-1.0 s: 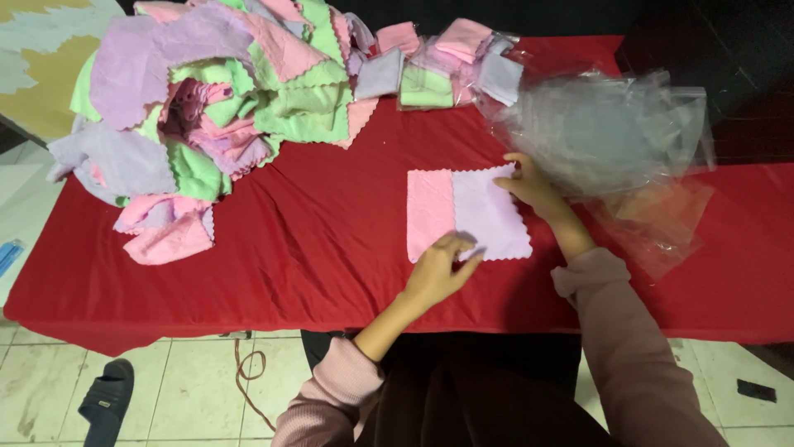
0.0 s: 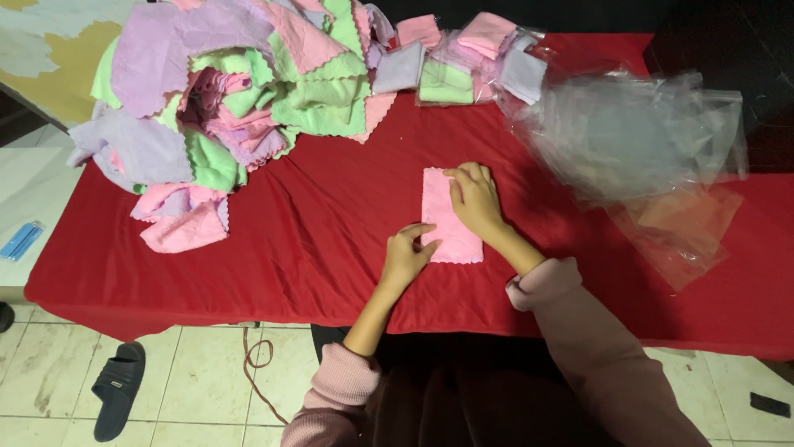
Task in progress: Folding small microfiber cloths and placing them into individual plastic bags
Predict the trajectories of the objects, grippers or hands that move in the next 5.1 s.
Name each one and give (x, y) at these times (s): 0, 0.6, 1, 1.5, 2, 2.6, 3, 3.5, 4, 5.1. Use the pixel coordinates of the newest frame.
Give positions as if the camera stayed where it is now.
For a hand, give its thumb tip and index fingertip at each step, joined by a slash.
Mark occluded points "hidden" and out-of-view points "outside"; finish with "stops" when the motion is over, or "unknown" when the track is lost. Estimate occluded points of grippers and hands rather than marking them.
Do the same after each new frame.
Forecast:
pink and lavender microfiber cloth: (450, 219) (449, 216) (450, 216) (449, 218) (451, 212) (453, 188) (450, 189) (447, 191) (457, 195) (442, 217)
left hand: (436, 242)/(435, 226) (435, 244)/(431, 222) (436, 248)/(429, 223) (430, 248)/(422, 222) (418, 223)/(438, 215) (432, 203)/(429, 200) (432, 199)/(420, 190) (433, 201)/(433, 185) (436, 204)/(432, 178) (421, 177)/(428, 168)
right hand: (452, 183)/(446, 174) (452, 175)/(452, 169) (452, 179)/(452, 163) (452, 203)/(444, 179) (479, 228)/(462, 218) (480, 195)/(478, 191) (475, 189)/(483, 177) (448, 207)/(445, 182) (594, 167)/(607, 147) (445, 222)/(443, 218)

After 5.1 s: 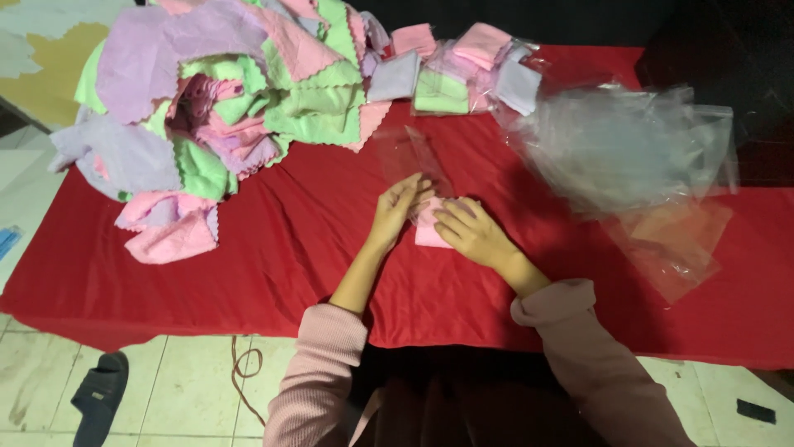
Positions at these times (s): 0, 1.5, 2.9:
clear plastic bag: (413, 168) (460, 203) (411, 169)
left hand: (415, 183)/(422, 174) (431, 225)/(438, 219) (395, 190)/(389, 198)
right hand: (438, 228)/(436, 224) (492, 200)/(486, 163) (448, 197)/(451, 185)

